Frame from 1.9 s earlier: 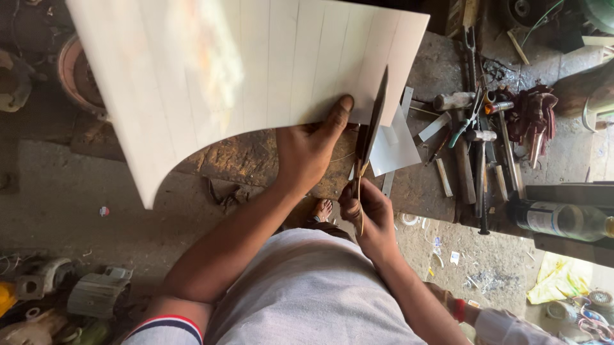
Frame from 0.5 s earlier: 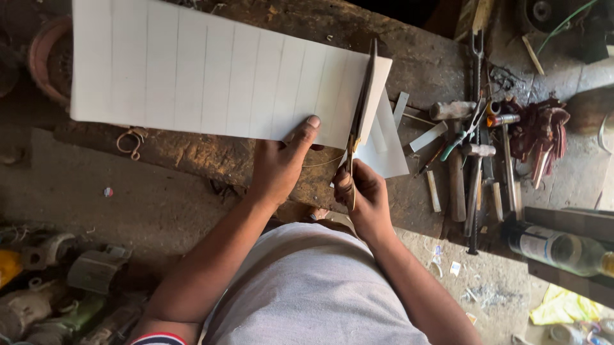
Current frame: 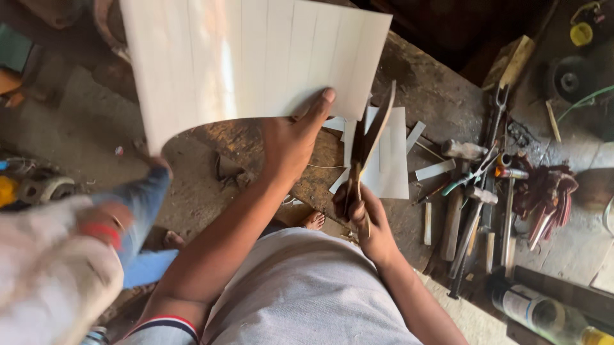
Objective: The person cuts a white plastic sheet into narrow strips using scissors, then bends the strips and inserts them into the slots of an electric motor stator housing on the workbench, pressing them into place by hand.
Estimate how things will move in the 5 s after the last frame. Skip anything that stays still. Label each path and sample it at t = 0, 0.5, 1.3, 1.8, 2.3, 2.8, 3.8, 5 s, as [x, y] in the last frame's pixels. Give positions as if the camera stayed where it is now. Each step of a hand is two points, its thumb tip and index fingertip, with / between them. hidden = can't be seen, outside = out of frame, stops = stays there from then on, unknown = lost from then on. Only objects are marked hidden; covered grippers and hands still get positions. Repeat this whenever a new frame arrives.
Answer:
lined white plastic sheet: [248, 59] [245, 74] [286, 72] [291, 83] [307, 107] [198, 31] [199, 34] [233, 46]
large brass-handled scissors: [357, 167] [353, 175] [372, 160] [378, 157] [364, 158] [305, 164] [288, 144] [297, 147]
left hand: [329, 95]/[322, 90] [349, 98]/[344, 90] [371, 113]/[363, 117] [344, 121]/[329, 133] [321, 127]/[315, 124] [269, 62]/[275, 61] [257, 80]/[268, 80] [239, 82]/[253, 83]
right hand: [356, 213]/[339, 197] [345, 218]/[340, 211] [355, 198]/[351, 198] [357, 196]/[353, 195] [344, 194]/[341, 193] [293, 208]/[292, 196] [259, 179]/[267, 176] [271, 177]/[275, 177]

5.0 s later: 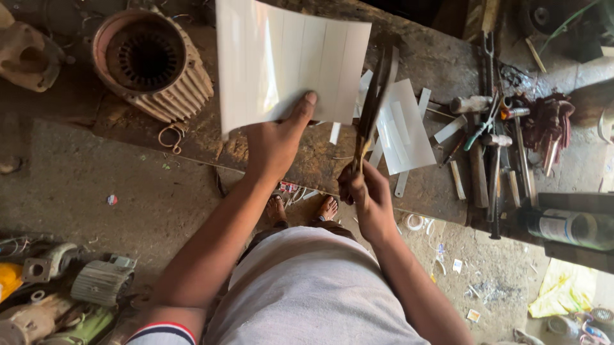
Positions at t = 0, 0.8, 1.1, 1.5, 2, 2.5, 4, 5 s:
lined white plastic sheet: [288, 65] [279, 53] [303, 66] [309, 75] [310, 74] [279, 50] [326, 75] [310, 49]
large brass-handled scissors: [364, 146] [349, 161] [364, 150] [373, 141] [375, 139] [355, 160] [365, 138] [343, 169]
left hand: [310, 100]/[305, 96] [331, 84]/[329, 80] [344, 110]/[341, 103] [355, 112]/[350, 105] [343, 112]/[339, 112] [324, 85]/[322, 85] [351, 111]/[350, 104] [327, 93]/[327, 96]
right hand: [355, 182]/[342, 180] [338, 200]/[336, 198] [349, 188]/[344, 185] [359, 177]/[349, 172] [361, 169]/[351, 170] [357, 204]/[336, 189] [350, 175]/[342, 169] [343, 213]/[329, 199]

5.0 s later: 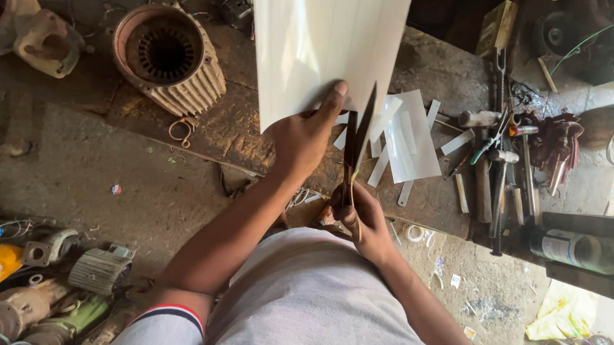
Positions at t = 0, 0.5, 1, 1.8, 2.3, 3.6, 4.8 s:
lined white plastic sheet: [326, 53] [333, 56] [341, 70] [350, 92] [327, 55] [356, 89] [344, 59]
large brass-handled scissors: [350, 172] [351, 169] [362, 158] [378, 150] [344, 175] [372, 149] [350, 173]
left hand: [341, 97]/[339, 100] [344, 96]/[344, 102] [355, 108]/[351, 106] [347, 123]/[344, 117] [335, 94]/[334, 87] [360, 127]/[358, 123] [342, 98]/[341, 97]
right hand: [347, 216]/[333, 202] [334, 204]/[335, 205] [342, 194]/[340, 190] [364, 179]/[355, 180] [343, 222]/[329, 207] [355, 182]/[350, 180] [340, 214]/[333, 204]

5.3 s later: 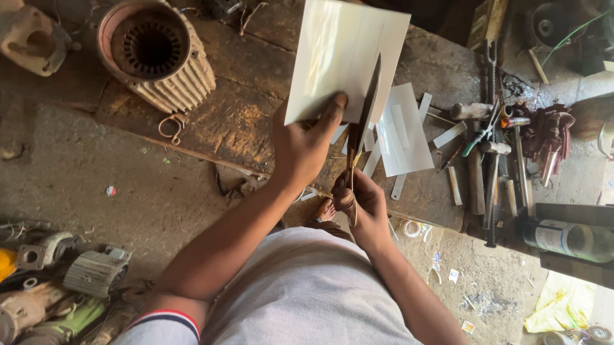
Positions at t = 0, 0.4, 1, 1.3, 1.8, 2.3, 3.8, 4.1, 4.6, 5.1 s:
lined white plastic sheet: [345, 63] [353, 74] [361, 87] [349, 87] [339, 51] [340, 48] [330, 41] [336, 40] [333, 39] [342, 51]
large brass-handled scissors: [353, 157] [359, 152] [369, 147] [368, 146] [342, 168] [343, 165] [335, 164] [330, 161] [331, 160] [337, 155]
left hand: [342, 101]/[340, 100] [347, 112]/[348, 110] [336, 111]/[331, 110] [332, 111]/[324, 110] [324, 80]/[318, 77] [327, 83]/[320, 80] [315, 68]/[318, 71] [320, 62]/[318, 70] [322, 62]/[321, 72] [314, 55]/[315, 68]
right hand: [338, 193]/[335, 189] [343, 184]/[339, 181] [352, 176]/[344, 174] [353, 174]/[345, 176] [331, 212]/[325, 201] [330, 199]/[327, 195] [335, 208]/[319, 194] [319, 202]/[314, 194] [316, 192]/[317, 190] [319, 190]/[321, 191]

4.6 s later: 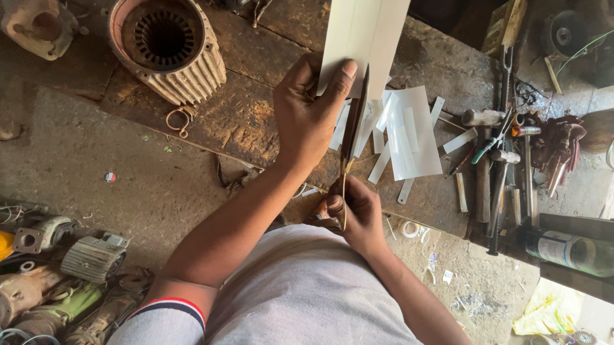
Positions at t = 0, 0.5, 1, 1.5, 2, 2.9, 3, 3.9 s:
lined white plastic sheet: [364, 44] [370, 57] [373, 85] [363, 88] [360, 47] [377, 68] [373, 73] [368, 91]
large brass-handled scissors: [345, 165] [352, 160] [358, 157] [370, 146] [342, 166] [351, 163] [351, 162] [361, 148]
left hand: [350, 68]/[347, 77] [341, 59]/[340, 72] [345, 79]/[338, 92] [346, 84]/[340, 98] [339, 41]/[338, 42] [355, 69]/[351, 72] [354, 71]/[348, 73] [358, 97]/[352, 104]
right hand: [330, 197]/[329, 194] [333, 196]/[334, 196] [338, 192]/[337, 191] [353, 180]/[345, 174] [328, 211]/[324, 200] [334, 198]/[332, 192] [333, 198]/[332, 195] [344, 173]/[337, 173]

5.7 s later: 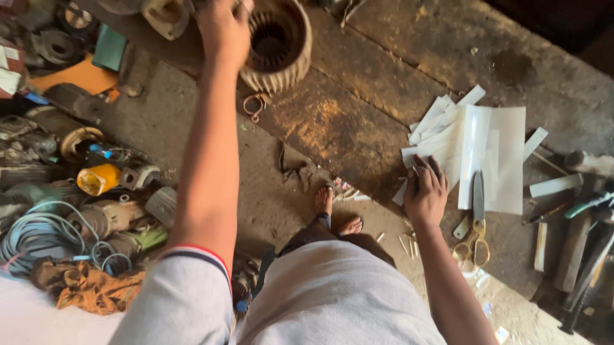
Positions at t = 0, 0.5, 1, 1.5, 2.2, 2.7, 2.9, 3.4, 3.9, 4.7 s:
finned motor stator housing: [273, 43] [323, 95] [335, 104] stops
narrow white plastic strip: [402, 194] [428, 197] [444, 243] [441, 270] [439, 284] [425, 288] [422, 280] [410, 233] [402, 231] [400, 239]
left hand: outside [353, 127]/[352, 115] [364, 151]/[357, 125] [435, 276]/[439, 262] [431, 284]/[439, 279] [441, 288]/[438, 276] [432, 273]/[430, 265] [404, 238]/[399, 222] [400, 235]/[401, 218] [407, 240]/[411, 230]
right hand: [413, 171]/[414, 166] [437, 173]/[439, 168] [456, 230]/[468, 219] [448, 271]/[453, 268] [442, 295]/[448, 291] [448, 280]/[452, 278] [437, 280]/[443, 271] [434, 250]/[439, 234] [411, 241]/[416, 233] [412, 239]/[418, 237]

